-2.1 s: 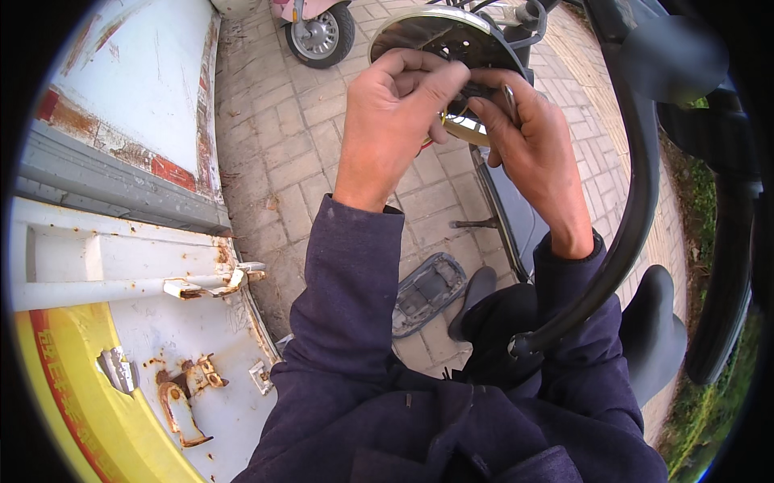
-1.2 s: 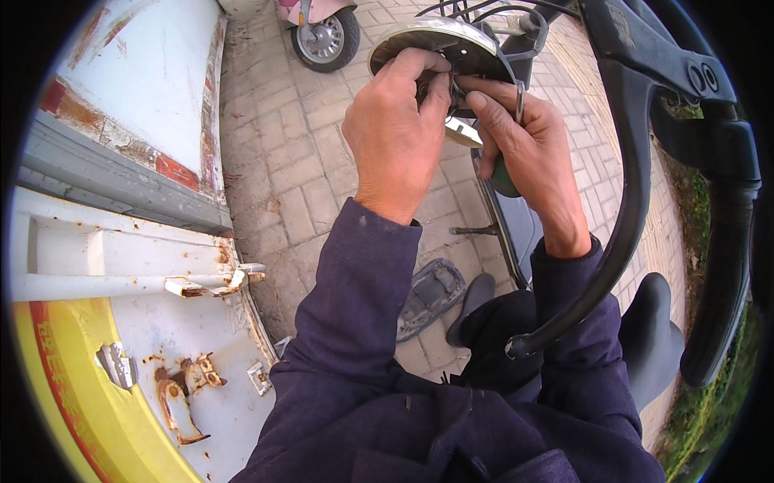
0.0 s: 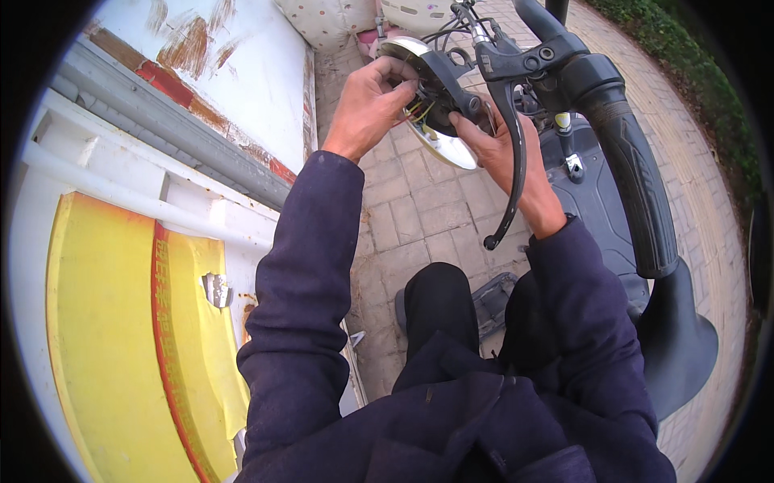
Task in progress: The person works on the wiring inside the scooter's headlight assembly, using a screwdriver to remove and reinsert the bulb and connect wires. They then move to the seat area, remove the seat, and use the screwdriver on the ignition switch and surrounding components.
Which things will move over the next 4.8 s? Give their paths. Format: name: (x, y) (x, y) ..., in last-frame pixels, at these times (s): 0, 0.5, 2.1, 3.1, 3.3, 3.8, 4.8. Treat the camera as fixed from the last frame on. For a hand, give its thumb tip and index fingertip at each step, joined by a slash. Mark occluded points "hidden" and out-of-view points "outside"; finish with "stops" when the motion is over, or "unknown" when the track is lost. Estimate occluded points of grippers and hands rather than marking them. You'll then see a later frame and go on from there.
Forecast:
black headlight housing with chrome rim: (433, 82) (444, 81) (465, 94) (438, 96) (431, 93) stops
black wiring cable with coloured wires and connectors: (418, 106) (433, 120) (446, 133) (433, 141) (422, 146) (432, 141) (424, 142)
left hand: (416, 85)/(416, 83) (428, 98)/(425, 95) (430, 93)/(434, 94) (440, 142)/(429, 141) (438, 146)/(428, 144) (439, 143)/(433, 141) (426, 153)/(421, 144)
right hand: (450, 118)/(464, 115) (473, 101)/(483, 87) (494, 89)/(506, 110) (476, 131)/(472, 102) (466, 140)/(436, 116) (455, 131)/(435, 107) (439, 130)/(432, 133)

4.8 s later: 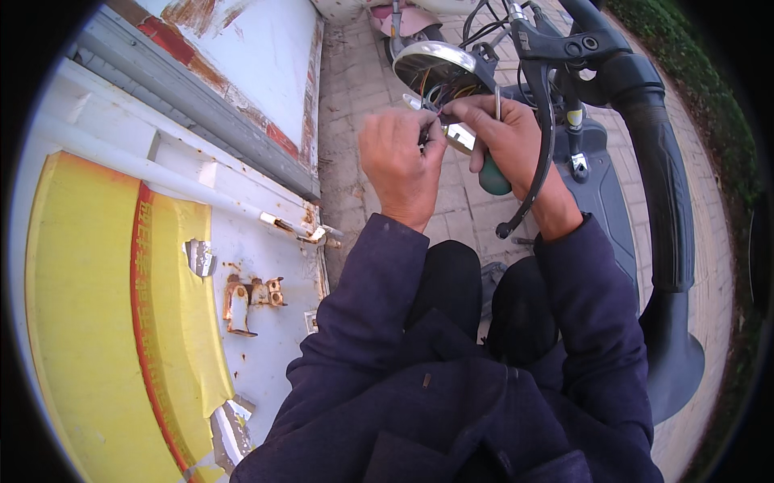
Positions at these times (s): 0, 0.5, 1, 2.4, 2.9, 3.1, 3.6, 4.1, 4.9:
black headlight housing with chrome rim: (443, 70) (459, 82) (455, 80) (460, 81) (464, 81) (466, 84) (470, 88) (457, 77) (456, 70)
green-handled screwdriver: (495, 169) (496, 151) (499, 160) hidden (497, 158) (506, 160) (500, 172) (507, 160) (517, 144)
black wiring cable with coloured wires and connectors: (435, 118) (454, 121) (438, 132) (451, 131) (456, 132) (445, 125) (454, 123) (451, 131) (380, 57)
left hand: (436, 130)/(432, 119) (453, 149)/(455, 142) (437, 140)/(433, 133) (453, 160)/(459, 148) (466, 160)/(470, 161) (442, 153)/(446, 147) (469, 133)/(458, 111) (434, 89)/(437, 98) (484, 123)/(441, 103)
right hand: (453, 107)/(444, 111) (465, 96)/(460, 101) (452, 115)/(450, 101) (462, 99)/(475, 103) (445, 105)/(462, 103) (464, 108)/(468, 122) (459, 102)/(454, 119) (537, 67)/(528, 83) (481, 88)/(479, 91)

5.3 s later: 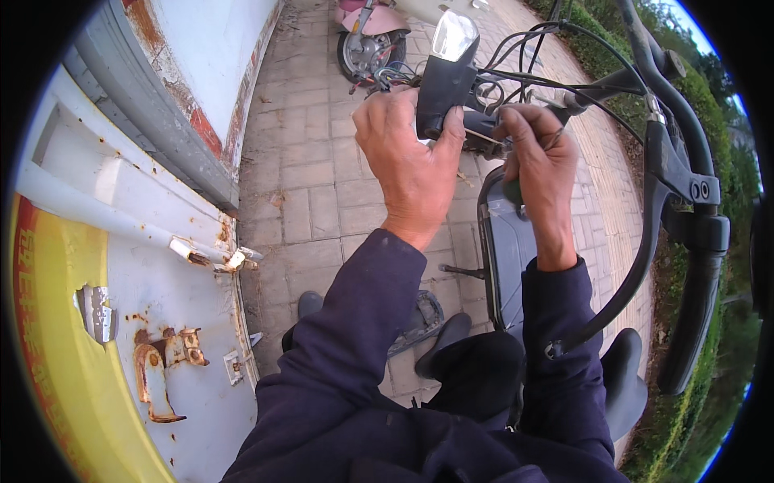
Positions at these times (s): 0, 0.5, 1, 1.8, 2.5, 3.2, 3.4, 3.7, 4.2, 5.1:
black headlight housing with chrome rim: (446, 78) (435, 70) (458, 66) (464, 71) (467, 101) (477, 100) (476, 106) (480, 104) (485, 104) (498, 107)
green-handled screwdriver: (516, 187) hidden hidden hidden (510, 172) (496, 181) (497, 180) (508, 176) (496, 168) hidden
black wiring cable with coloured wires and connectors: (387, 77) (387, 77) (387, 77) (387, 77) (387, 77) (404, 98) (452, 102) (458, 108) (450, 102) (469, 107)
left hand: (461, 121)/(426, 96) (445, 108)/(418, 89) (447, 113)/(438, 95) (458, 125)/(447, 100) (483, 169)/(500, 139) (438, 117)/(437, 97) (444, 129)/(441, 111) (444, 105)/(436, 102) (431, 91)/(419, 90) (456, 108)/(444, 97)
right hand: (504, 113)/(497, 106) (498, 129)/(522, 133) (494, 160)/(503, 126) (488, 148)/(487, 138) (489, 133)/(479, 115) (481, 120)/(469, 124) (488, 122)/(477, 121) (496, 125)/(494, 132) (498, 126)/(486, 117) (490, 132)/(488, 97)

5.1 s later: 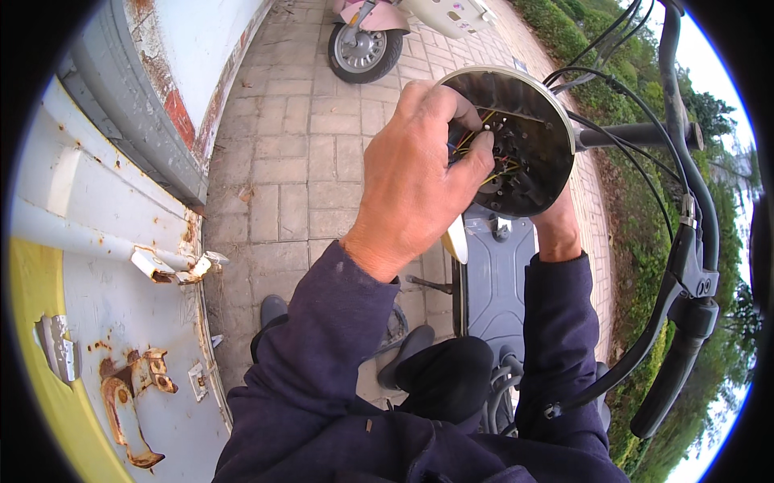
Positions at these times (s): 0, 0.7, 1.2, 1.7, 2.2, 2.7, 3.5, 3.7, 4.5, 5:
black headlight housing with chrome rim: (510, 140) (511, 147) (502, 149) (493, 138) (472, 119) (472, 127) (475, 129) (479, 130) (472, 124) (476, 122)
green-handled screwdriver: hidden hidden hidden (494, 214) (285, 283) stops
black wiring cable with coloured wires and connectors: (486, 139) (481, 179) (468, 176) (482, 158) (495, 142) (494, 140) (494, 145) stops
left hand: (474, 139)/(464, 125) (489, 156)/(507, 133) (483, 155)/(481, 139) (467, 127)/(452, 102) (484, 147)/(462, 130) (479, 141)/(458, 117) (481, 145)/(465, 119) (480, 141)/(467, 119) (470, 125)/(459, 105) (478, 137)/(461, 114)
right hand: (498, 165)/(501, 127) (500, 170)/(504, 142) (508, 160)/(504, 143) (503, 148)/(502, 135) (501, 149)/(501, 148) (508, 152)/(514, 152) (505, 158)/(508, 154) (503, 148)/(500, 148) (492, 201)/(497, 199) (494, 151)/(503, 149)

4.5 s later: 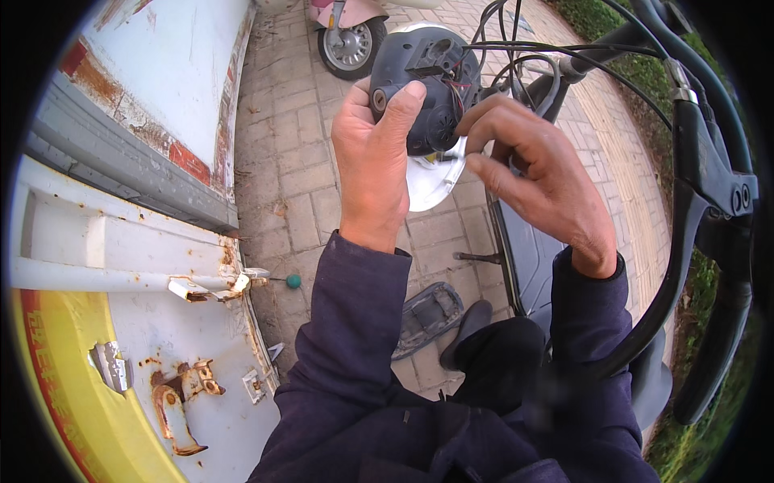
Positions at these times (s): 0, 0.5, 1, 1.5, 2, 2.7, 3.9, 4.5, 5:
black headlight housing with chrome rim: (426, 85) (431, 81) (428, 76) (422, 80) (434, 80) (439, 83) (445, 87) (434, 79) (441, 80)
black wiring cable with coloured wires and connectors: (464, 99) (472, 101) (474, 97) (467, 106) (472, 111) (479, 109) (485, 117) (490, 110) (467, 126)
left hand: (419, 87)/(410, 71) (434, 95)/(416, 79) (433, 95)/(414, 80) (422, 88)/(410, 76) (434, 94)/(418, 79) (441, 98)/(429, 79) (457, 103)/(431, 82) (450, 94)/(414, 75) (456, 100)/(421, 75)
right hand: (470, 156)/(479, 153) (469, 104)/(480, 100) (470, 85)/(478, 86) (476, 121)/(482, 119) (475, 88)/(479, 90) (481, 96)/(480, 104) (485, 92)/(488, 103) (499, 107)/(501, 110) (469, 110)/(485, 121)

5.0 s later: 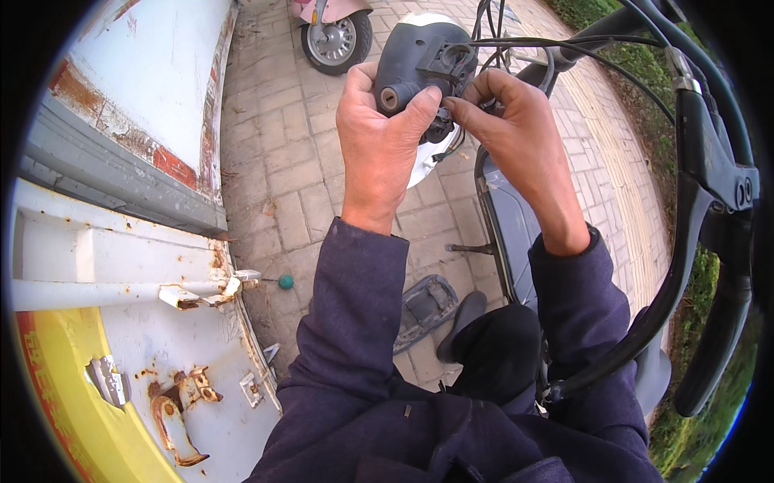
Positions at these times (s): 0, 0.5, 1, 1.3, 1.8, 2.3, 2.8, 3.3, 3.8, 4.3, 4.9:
black headlight housing with chrome rim: (426, 70) (425, 68) (385, 62) (401, 59) (450, 82) (436, 76) stops
black wiring cable with coloured wires and connectors: (455, 116) (458, 118) (558, 123) (500, 179) (531, 206) (555, 295) (521, 250) (489, 189) (440, 162) (453, 83) (432, 209)
left hand: (442, 90)/(405, 66) (436, 88)/(402, 67) (396, 70)/(362, 56) (420, 80)/(379, 65) (474, 125)/(437, 105) (508, 192)/(510, 196) (526, 223)/(540, 215) (504, 181)/(496, 166) (490, 113)/(493, 88) (489, 133)/(478, 126) (487, 185)/(477, 189)
right hand: (456, 100)/(473, 111) (461, 100)/(473, 101) (504, 201)/(518, 204) (440, 258)/(462, 269) (450, 325)/(474, 322) (468, 382)/(501, 387) (509, 331)/(534, 322) (508, 344)/(519, 326) (516, 356)/(525, 336) (503, 356)/(510, 338) (493, 370)/(502, 355)

